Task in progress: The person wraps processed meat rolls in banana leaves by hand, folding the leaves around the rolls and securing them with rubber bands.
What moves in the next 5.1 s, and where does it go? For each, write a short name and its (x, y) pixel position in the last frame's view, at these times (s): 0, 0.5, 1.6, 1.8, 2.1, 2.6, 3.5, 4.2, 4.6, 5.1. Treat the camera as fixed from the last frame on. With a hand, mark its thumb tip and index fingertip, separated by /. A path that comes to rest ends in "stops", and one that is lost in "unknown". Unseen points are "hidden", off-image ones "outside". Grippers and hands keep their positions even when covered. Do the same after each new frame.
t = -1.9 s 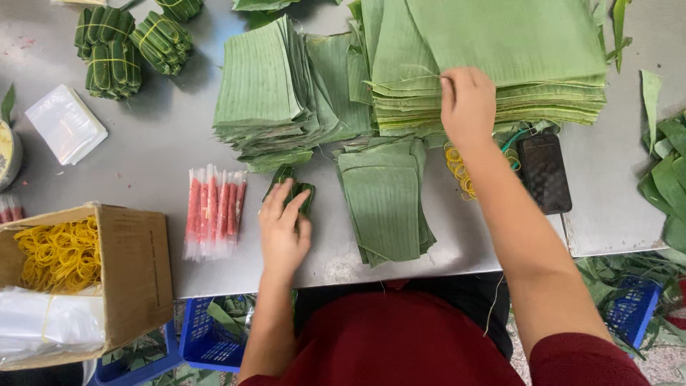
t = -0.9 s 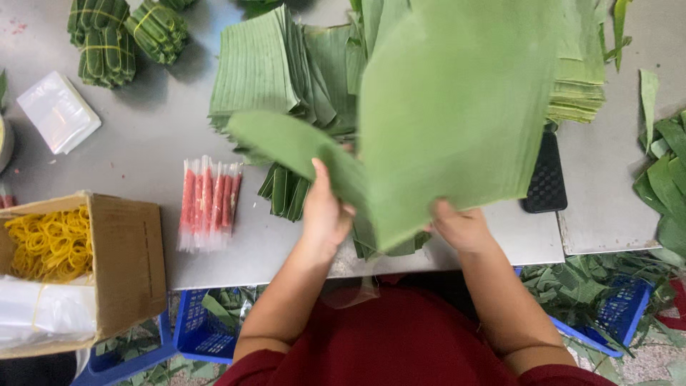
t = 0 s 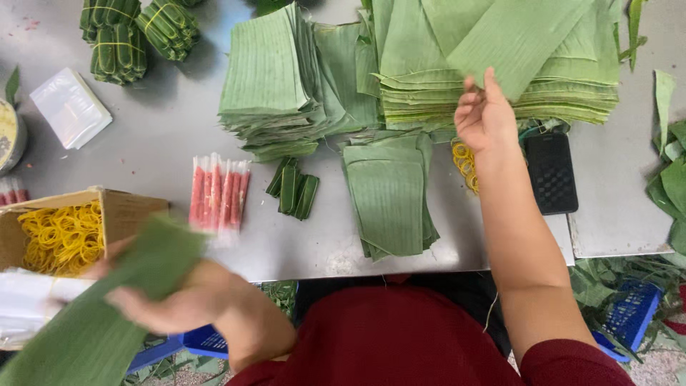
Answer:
large light green banana leaf: (520, 41) (492, 53) stops
banana leaf strip wrapper: (102, 311) (388, 243) (381, 207) (382, 208) (384, 210) (384, 210) (383, 210) (383, 189) (384, 211) (387, 211)
pink meat roll in plastic: hidden hidden hidden (217, 180) (357, 214) (383, 223) hidden hidden hidden hidden
left hand: (119, 292)/(86, 268) (361, 198)/(396, 205) (235, 187)/(217, 187) (236, 187)/(221, 183) (347, 215)/(355, 206) (366, 218)/(355, 225) (386, 226)/(384, 214) (376, 197)/(379, 189) (391, 254)/(386, 242) (385, 256)/(386, 238)
right hand: (493, 68)/(480, 78) (403, 263)/(370, 241) (379, 239)/(366, 226) (371, 249)/(370, 228) (392, 228)/(384, 208) (405, 223)/(416, 228) (395, 225)/(394, 212) (402, 202)/(389, 182) (400, 226)/(392, 208) (408, 259)/(392, 209)

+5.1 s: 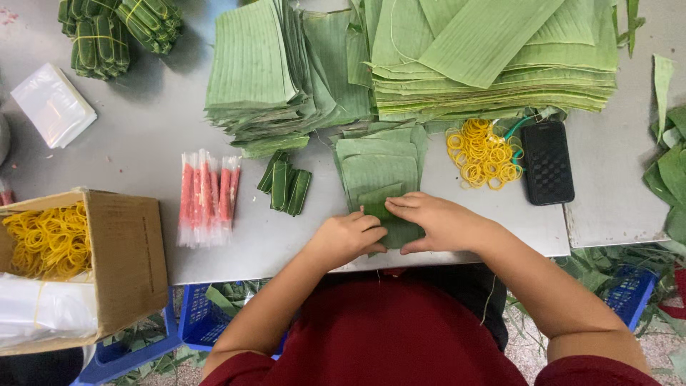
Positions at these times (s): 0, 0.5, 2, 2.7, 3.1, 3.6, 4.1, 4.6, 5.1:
banana leaf strip wrapper: (382, 206) (380, 204) (381, 203) (383, 207) (384, 207) (385, 205) (386, 202) (380, 203) (378, 186)
left hand: (382, 251)/(382, 233) (376, 251)/(381, 234) (386, 254)/(389, 235) (390, 252)/(385, 237) (374, 246)/(376, 236) (377, 240)/(374, 236) (380, 203)/(374, 197) (376, 213)/(377, 198) (374, 189)/(370, 183)
right hand: (405, 254)/(388, 203) (413, 249)/(388, 202) (415, 252)/(388, 199) (412, 252)/(391, 202) (416, 254)/(390, 200) (417, 254)/(390, 199) (393, 206)/(398, 197) (387, 214)/(387, 199) (387, 204)/(382, 187)

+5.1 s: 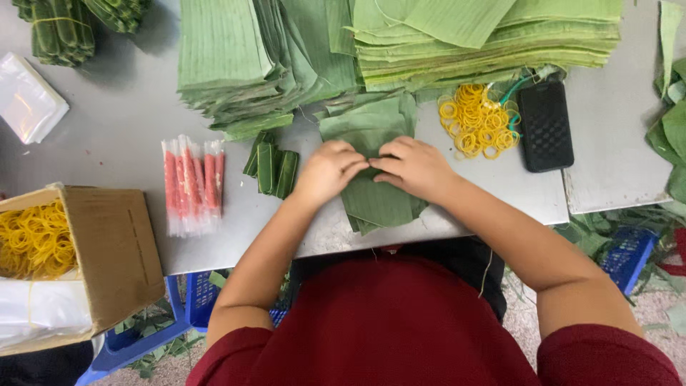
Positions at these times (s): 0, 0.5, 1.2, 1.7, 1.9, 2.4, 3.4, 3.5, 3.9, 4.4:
banana leaf strip wrapper: (369, 163) (368, 141) (378, 186) (378, 189) (387, 214) (403, 203) (407, 213) (405, 212) (400, 200) (396, 198)
yellow rubber band: hidden hidden hidden hidden hidden hidden hidden hidden (505, 141) (400, 187)
left hand: (366, 166)/(361, 159) (364, 156)/(361, 132) (376, 191)/(382, 170) (384, 219)/(381, 165) (381, 222)/(403, 185) (392, 220)/(397, 179) (412, 239)/(399, 183) (412, 238)/(397, 179) (405, 231)/(391, 167) (393, 234)/(386, 167)
right hand: (379, 181)/(373, 164) (378, 153)/(371, 129) (388, 228)/(376, 182) (385, 225)/(372, 186) (380, 228)/(376, 210) (408, 205)/(400, 181) (492, 111)/(498, 104) (490, 111)/(494, 106) (489, 121)/(492, 116) (411, 183)/(409, 187)

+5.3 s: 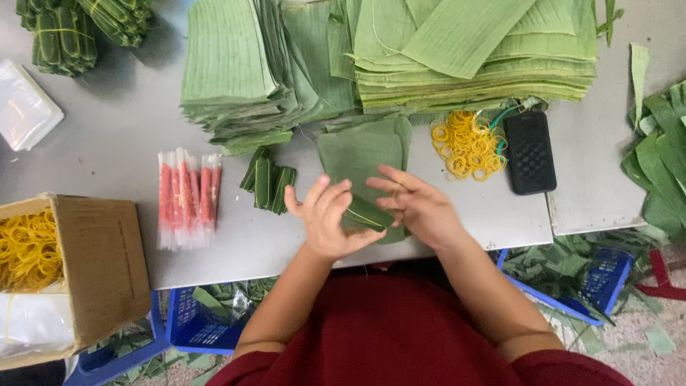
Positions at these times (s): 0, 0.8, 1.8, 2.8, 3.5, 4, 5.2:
large light green banana leaf: (463, 34) (463, 34) (356, 140) (246, 157) (276, 156) (299, 174) (361, 277)
banana leaf strip wrapper: (367, 213) (372, 252) (272, 184) stops
yellow rubber band: (366, 218) (372, 253) hidden hidden hidden hidden hidden
left hand: (389, 225)/(348, 191) (364, 290)/(385, 218) (343, 165)/(350, 153) (254, 153)/(260, 140) (299, 161)/(294, 144) (313, 180)/(293, 151) (390, 254)/(397, 248)
right hand: (409, 197)/(386, 171) (397, 227)/(387, 241) (407, 187)/(414, 173) (414, 237)/(412, 244) (391, 217)/(373, 201) (508, 317)/(510, 323) (375, 244)/(388, 232)

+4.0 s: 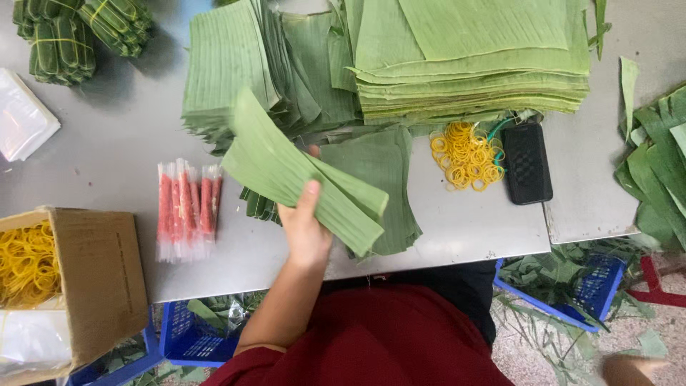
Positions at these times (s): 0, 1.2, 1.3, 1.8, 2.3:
large light green banana leaf: (303, 180) (366, 282) (374, 266) (361, 198) (361, 198)
left hand: (315, 184)/(294, 155) (392, 259)/(399, 252) (388, 265)/(383, 257) (189, 193)/(167, 200) (209, 193)/(197, 185)
right hand: (507, 318)/(509, 324) (377, 248)/(390, 236) (377, 240)/(393, 235) (357, 227)/(341, 216) (352, 239)/(346, 206)

